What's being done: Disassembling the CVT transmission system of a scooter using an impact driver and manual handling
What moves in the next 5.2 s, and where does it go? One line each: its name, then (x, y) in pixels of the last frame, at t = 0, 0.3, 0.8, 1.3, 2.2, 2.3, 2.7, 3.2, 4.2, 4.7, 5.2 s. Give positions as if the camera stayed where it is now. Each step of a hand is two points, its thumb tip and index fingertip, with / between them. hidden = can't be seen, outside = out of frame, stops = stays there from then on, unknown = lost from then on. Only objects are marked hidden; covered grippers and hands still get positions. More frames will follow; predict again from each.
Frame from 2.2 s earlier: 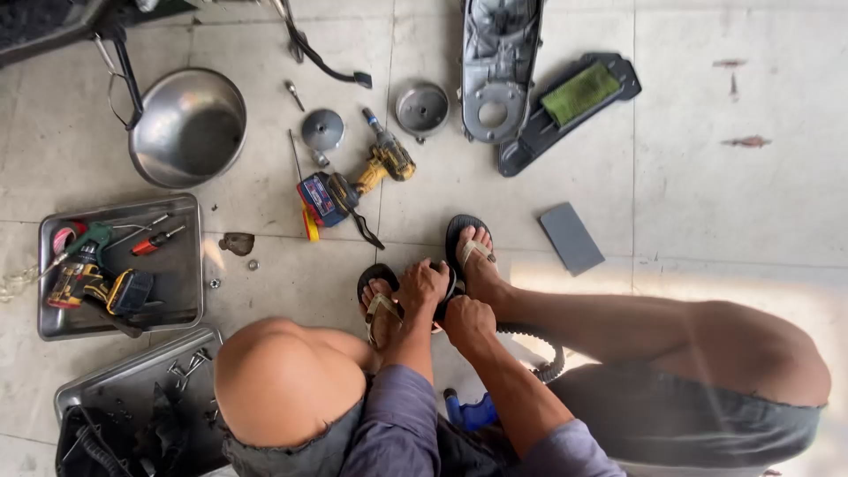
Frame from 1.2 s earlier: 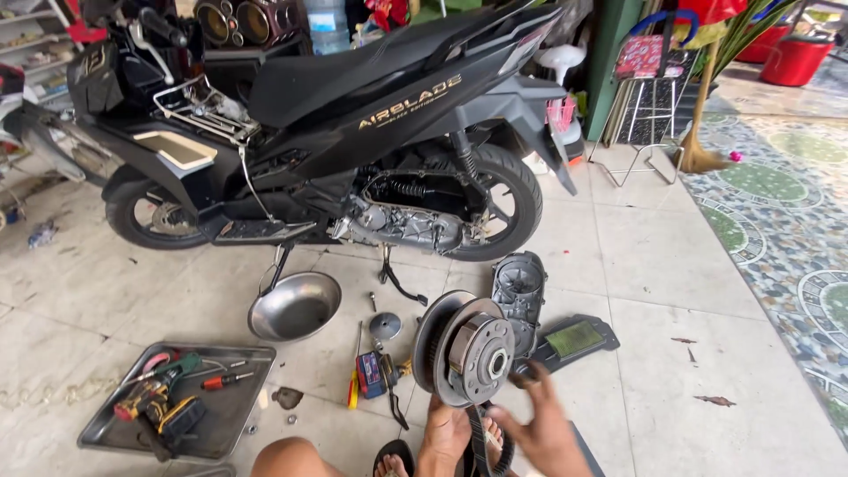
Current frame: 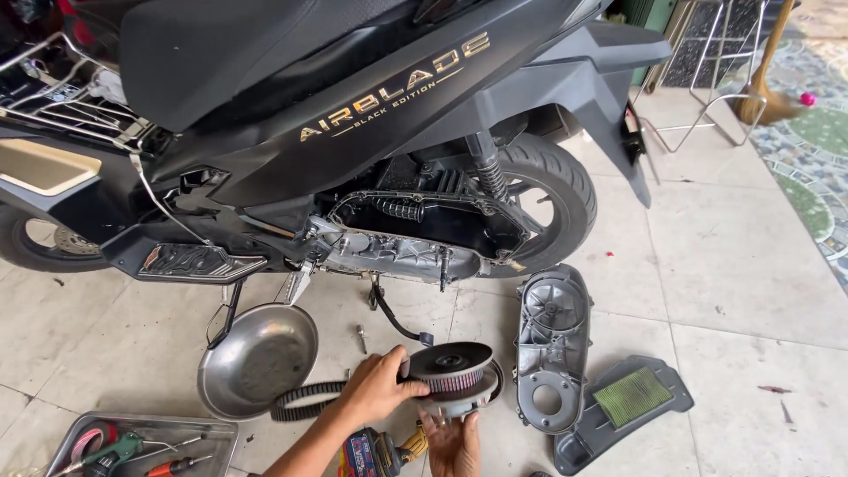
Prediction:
clutch and driven pulley assembly: (453, 375) (453, 301) (446, 265) (442, 252) (444, 237) (443, 236) (441, 234) (438, 228) (438, 216) (444, 227) (444, 227)
black toothed drive belt: (318, 395) (345, 318) (349, 284) (349, 281) (356, 259) (355, 258) (355, 253) (353, 254) (361, 234) (363, 240) (366, 243)
left hand: (426, 390)/(405, 373) (425, 331)/(414, 316) (412, 306)/(413, 287) (404, 280)/(409, 277) (411, 267)/(412, 258) (408, 267)/(411, 256) (408, 265)/(409, 254) (412, 251)/(399, 261) (402, 244)/(414, 230) (406, 247)/(413, 237) (402, 242)/(409, 237)
right hand: (474, 411)/(460, 385) (469, 356)/(464, 338) (458, 303)/(459, 302) (455, 291)/(467, 298) (450, 271)/(465, 281) (450, 271)/(464, 280) (449, 269)/(463, 279) (448, 258)/(459, 268) (448, 251)/(459, 262) (421, 248)/(420, 260) (425, 241)/(419, 257)

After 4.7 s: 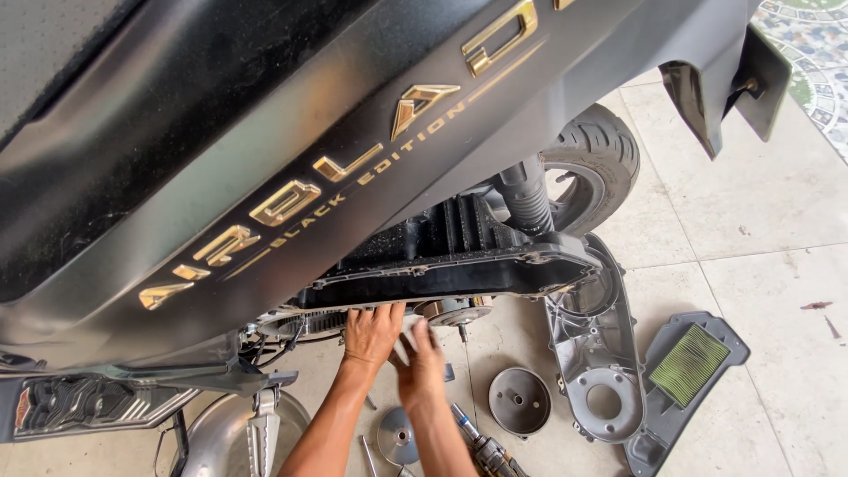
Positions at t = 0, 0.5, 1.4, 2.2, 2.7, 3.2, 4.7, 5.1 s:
black toothed drive belt: (329, 322) (334, 326) (381, 314) (376, 314) (371, 310) (368, 310) (386, 309) (391, 306)
silver drive pulley face disc: (396, 436) (396, 436) (429, 433) outside outside outside (325, 339) (326, 329)
left hand: (391, 308)/(397, 293) (388, 314)/(394, 302) (449, 458)/(412, 410) outside unknown
right hand: (422, 323)/(417, 320) (416, 294)/(409, 305) (439, 290)/(429, 308) (435, 294)/(420, 302) (428, 284)/(423, 300) (424, 285)/(415, 301) (404, 292)/(414, 300) (402, 294)/(411, 300)

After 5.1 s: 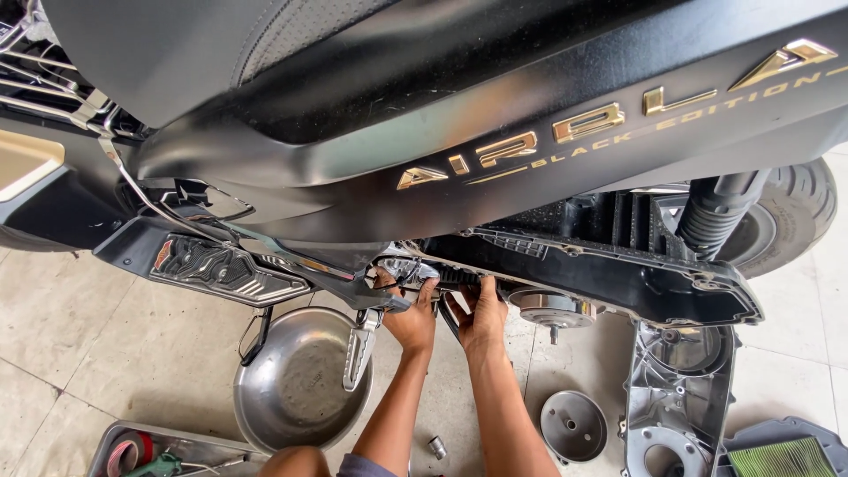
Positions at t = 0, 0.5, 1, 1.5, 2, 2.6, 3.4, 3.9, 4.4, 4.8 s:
black toothed drive belt: (460, 278) (456, 285) hidden hidden hidden (480, 273) (466, 277) (472, 279) stops
left hand: (440, 279)/(385, 267) (428, 369)/(417, 358) outside/(114, 461) outside outside (417, 312)/(404, 307) (376, 463)/(370, 458) (419, 325)/(412, 325) (430, 290)/(419, 282) (368, 452)/(359, 450)
right hand: (477, 271)/(477, 281) (473, 276)/(475, 286) (482, 281)/(480, 285) (468, 297)/(461, 295) (485, 290)/(478, 288) (500, 274)/(495, 289) (490, 281)/(482, 292) (495, 278)/(489, 293) (497, 278)/(493, 297) (499, 287)/(487, 297)

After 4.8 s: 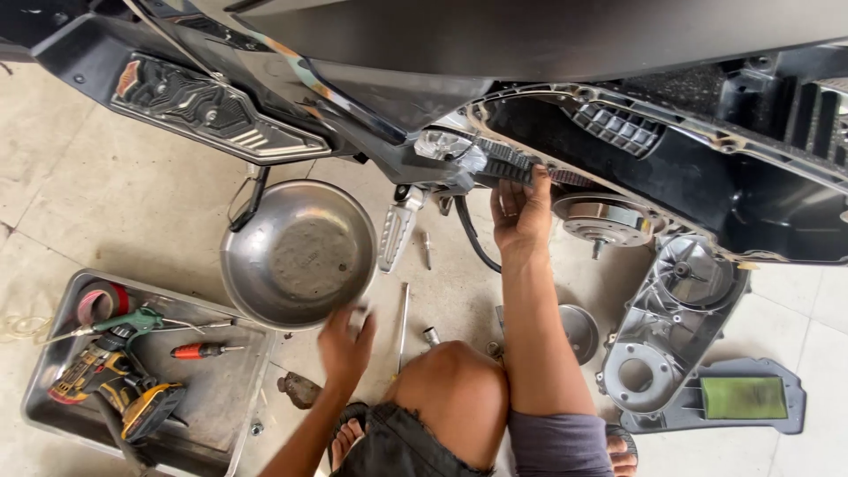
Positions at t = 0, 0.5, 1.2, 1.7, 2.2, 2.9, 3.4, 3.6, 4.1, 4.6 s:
black toothed drive belt: (510, 162) (504, 163) (496, 165) stops
small steel nut: (257, 428) (257, 428) (281, 306) hidden hidden hidden hidden hidden hidden hidden
left hand: (375, 318)/(365, 316) outside (306, 319)/(292, 310) (441, 189)/(431, 184) (444, 172)/(432, 168) (439, 180)/(432, 174) (447, 177)/(441, 170) (430, 192)/(424, 171) (430, 202)/(442, 181) (446, 168)/(433, 165)
right hand: (542, 165)/(522, 177) (524, 170)/(520, 170) stops

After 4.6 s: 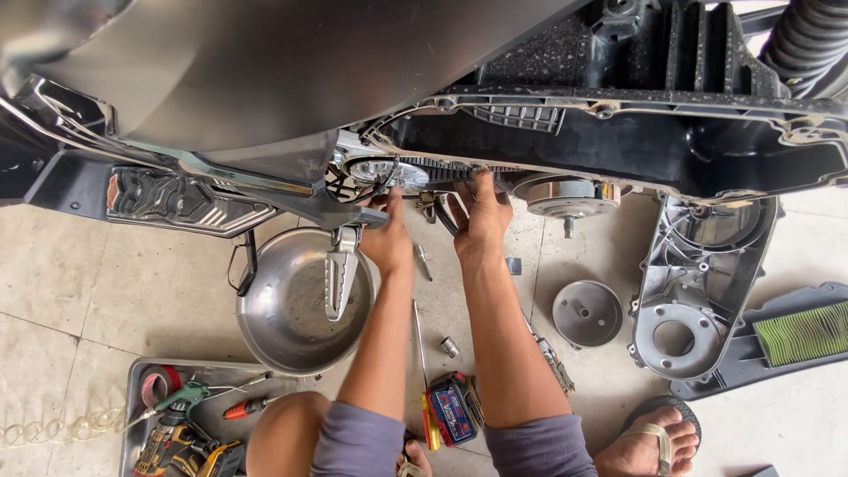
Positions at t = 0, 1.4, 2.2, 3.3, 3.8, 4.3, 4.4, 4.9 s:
left hand: (398, 190)/(388, 190) (404, 192)/(388, 196) (389, 190)/(399, 203) (391, 186)/(404, 196) (393, 187)/(404, 200) (402, 190)/(393, 199) stops

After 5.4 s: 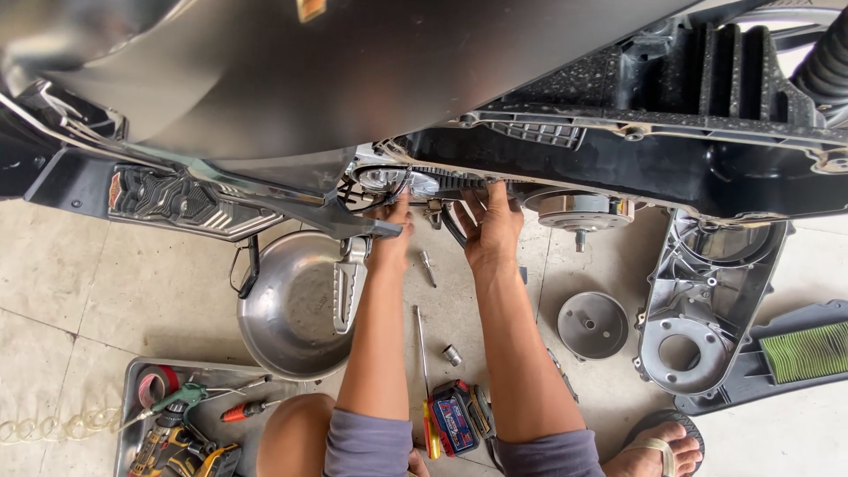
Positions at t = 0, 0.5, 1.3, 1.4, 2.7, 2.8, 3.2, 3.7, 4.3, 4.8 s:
black toothed drive belt: (460, 183) (457, 180) (461, 180) (460, 179) (453, 166) (445, 166) (456, 170) (470, 174) (447, 169) (447, 172)
long socket with blue band: hidden hidden hidden (523, 320) (523, 320) (523, 320) (523, 320) (523, 320) (511, 313) (471, 302)
short chrome socket: (452, 355) (452, 355) (452, 355) (452, 355) (452, 355) (452, 355) (452, 355) (452, 355) (452, 355) (427, 308)
left hand: (403, 188)/(401, 196) (392, 187)/(405, 197) (414, 199)/(408, 195) (419, 203)/(423, 195) (438, 199)/(434, 188) (425, 196)/(429, 191) (408, 199)/(427, 197) (438, 193)/(448, 205) (523, 320)/(510, 332) (466, 319)/(442, 316)
right hand: (488, 174)/(495, 184) (486, 173)/(493, 184) (487, 172)/(485, 186) (487, 171)/(486, 185) (477, 170)/(471, 172) (471, 170)/(463, 177) (475, 181)/(469, 181) (493, 173)/(498, 187) (471, 166)/(474, 183) (471, 170)/(473, 187)

